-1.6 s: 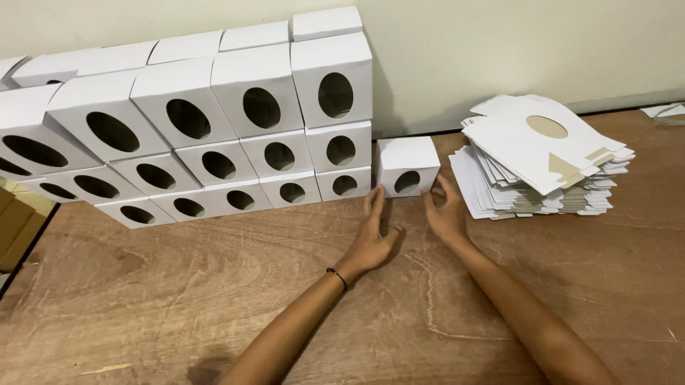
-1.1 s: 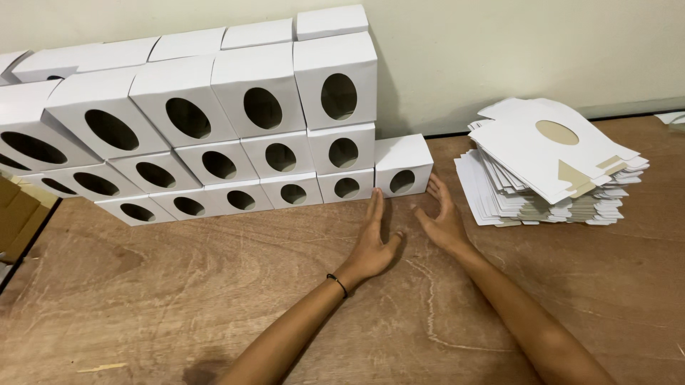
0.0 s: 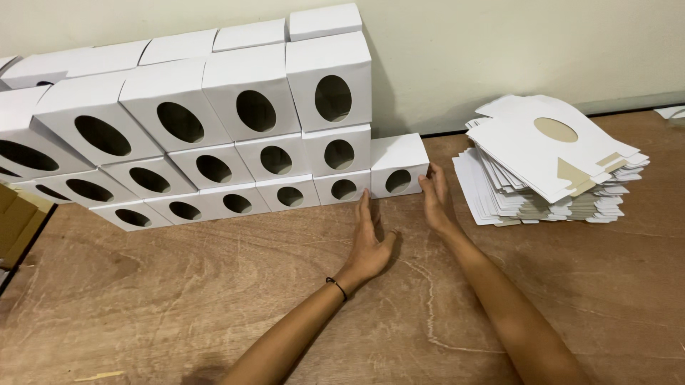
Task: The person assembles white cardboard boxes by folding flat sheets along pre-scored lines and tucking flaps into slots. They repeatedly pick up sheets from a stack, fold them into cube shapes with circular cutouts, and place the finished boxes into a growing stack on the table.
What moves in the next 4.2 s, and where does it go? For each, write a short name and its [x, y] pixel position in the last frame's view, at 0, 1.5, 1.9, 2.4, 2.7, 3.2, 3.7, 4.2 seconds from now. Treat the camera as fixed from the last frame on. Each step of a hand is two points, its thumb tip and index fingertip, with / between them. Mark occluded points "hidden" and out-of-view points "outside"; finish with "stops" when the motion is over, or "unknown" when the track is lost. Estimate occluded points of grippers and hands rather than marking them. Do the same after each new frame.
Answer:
white box with oval window: [398, 167] [388, 170] [388, 170] [382, 170] [382, 171] [380, 170] [374, 171] [363, 174]
stack of white window boxes: [197, 148] [197, 148] [182, 153] [176, 154] [176, 155] [175, 155] [168, 156] [155, 165]
left hand: [395, 242]/[367, 193] [386, 236]/[358, 196] [387, 234]/[357, 194] [385, 234]/[355, 195] [384, 234]/[354, 196] [383, 234]/[351, 197] [379, 231]/[342, 196] [372, 227]/[331, 196]
right hand: [420, 179]/[423, 163] [402, 187]/[412, 169] [402, 191]/[408, 172] [396, 192]/[408, 174] [396, 192]/[407, 173] [393, 193]/[405, 173] [389, 195]/[408, 178] [377, 203]/[396, 182]

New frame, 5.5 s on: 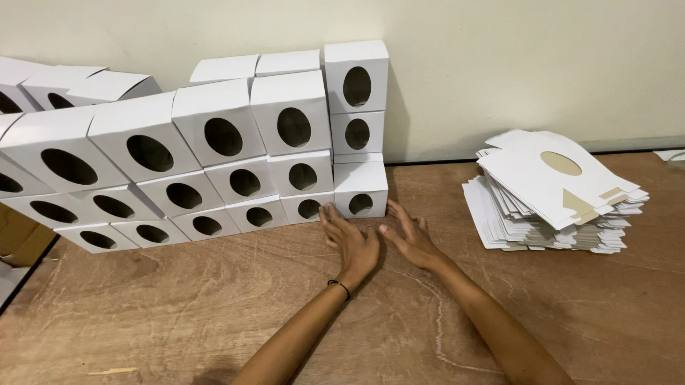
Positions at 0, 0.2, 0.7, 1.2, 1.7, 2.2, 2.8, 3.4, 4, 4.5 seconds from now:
left hand: [371, 237]/[331, 208] [348, 218]/[314, 211] [152, 248]/[123, 261] [141, 231]/[100, 245] [151, 217]/[111, 218] [136, 211]/[80, 216] [19, 196]/outside [73, 164]/outside [85, 174]/outside [61, 195]/[1, 202]
right hand: [380, 234]/[389, 208] [382, 230]/[390, 206] [387, 220]/[398, 203] [389, 199]/[400, 188] [379, 200]/[396, 194] [367, 200]/[389, 186] [218, 260]/[189, 224] [176, 228]/[133, 196] [192, 228]/[143, 194] [196, 231]/[147, 195]

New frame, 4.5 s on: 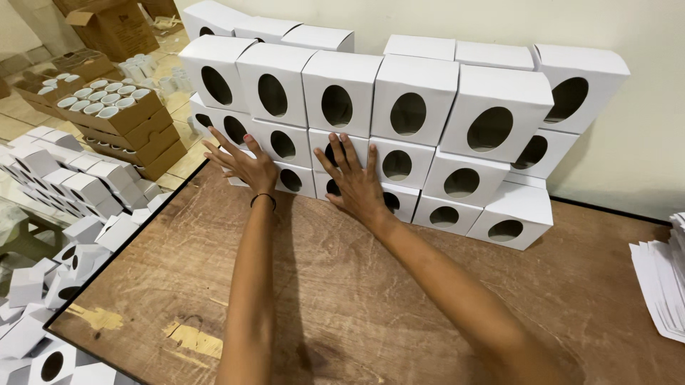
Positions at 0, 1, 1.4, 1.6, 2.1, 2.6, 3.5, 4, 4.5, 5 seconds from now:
stack of white window boxes: [337, 135] [339, 129] [341, 129] [379, 128] stops
foldable white cardboard box blank: outside outside outside outside outside outside outside outside [608, 313] [631, 341]
left hand: [247, 133]/[203, 125] [257, 123]/[219, 112] [262, 123]/[219, 116] [263, 124]/[220, 117] [393, 183]/[364, 162] [612, 310]/[606, 310] [565, 272]/[566, 275] [604, 291]/[606, 262] [603, 374]/[616, 359] outside/[624, 316]
right hand: [330, 199]/[312, 152] [335, 193]/[320, 152] [332, 196]/[320, 152] [333, 208]/[319, 166] [514, 255]/[516, 263] [601, 288]/[591, 285] outside outside [601, 359]/[646, 315] outside/[634, 338]

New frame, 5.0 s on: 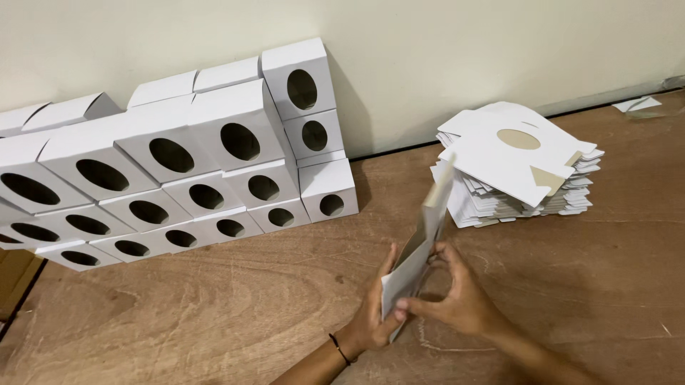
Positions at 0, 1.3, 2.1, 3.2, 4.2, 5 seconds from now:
foldable white cardboard box blank: [415, 262] [424, 248] [397, 274] [406, 238] [397, 242] [410, 249]
left hand: [406, 318]/[393, 250] [378, 262]/[382, 248] [364, 262]/[403, 254] [376, 274]/[353, 240] [396, 275]/[390, 286] [388, 278]/[389, 306]
right hand: [403, 312]/[420, 257] [457, 236]/[445, 240] [420, 359]/[416, 240] [437, 264]/[447, 233] [413, 272]/[410, 268] [411, 277]/[412, 299]

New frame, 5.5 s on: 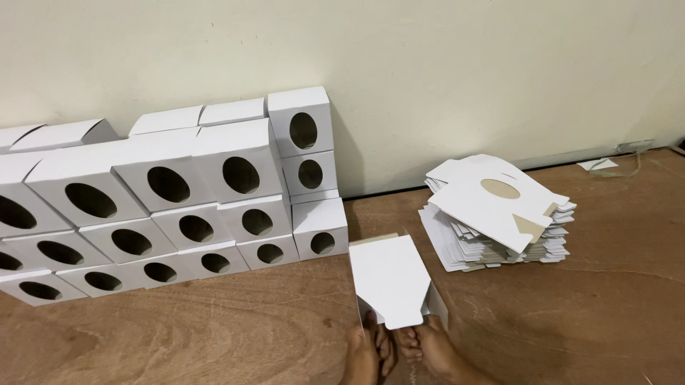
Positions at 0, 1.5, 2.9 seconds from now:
left hand: [372, 315]/[378, 351] [398, 333]/[395, 325] [392, 335]/[397, 319]
right hand: [407, 338]/[416, 342] [415, 314]/[417, 279] [422, 319]/[415, 281]

